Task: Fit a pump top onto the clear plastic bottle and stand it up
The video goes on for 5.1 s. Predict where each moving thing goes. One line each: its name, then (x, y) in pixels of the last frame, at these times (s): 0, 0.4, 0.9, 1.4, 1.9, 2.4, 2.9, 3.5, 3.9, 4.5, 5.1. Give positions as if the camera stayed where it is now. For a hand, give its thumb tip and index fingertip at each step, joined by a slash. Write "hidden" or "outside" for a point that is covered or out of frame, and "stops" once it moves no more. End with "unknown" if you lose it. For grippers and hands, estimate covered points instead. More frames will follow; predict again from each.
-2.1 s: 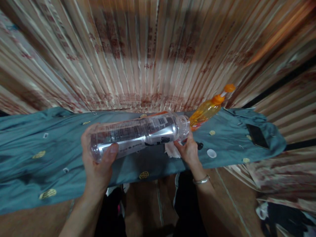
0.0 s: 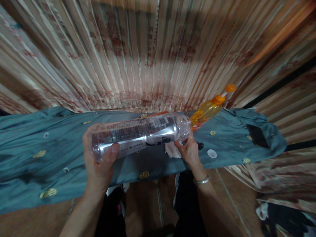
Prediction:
left hand: (118, 145)/(101, 127) (118, 145)/(101, 126) (119, 145)/(103, 127) (117, 146)/(101, 127) (118, 146)/(101, 127) (118, 145)/(102, 128) (120, 146)/(103, 129) (118, 145)/(102, 129) (119, 144)/(103, 128) (118, 143)/(106, 128) (121, 141)/(111, 130)

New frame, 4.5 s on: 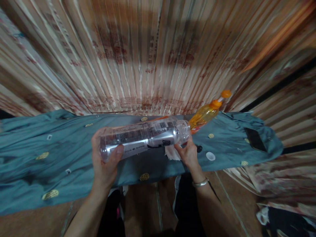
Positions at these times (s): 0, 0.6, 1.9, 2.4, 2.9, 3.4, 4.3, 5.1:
left hand: (121, 145)/(109, 131) (124, 143)/(114, 133) (125, 145)/(113, 129) (123, 145)/(110, 128) (126, 146)/(110, 126) (125, 146)/(109, 127) (125, 146)/(109, 126) (126, 147)/(108, 124)

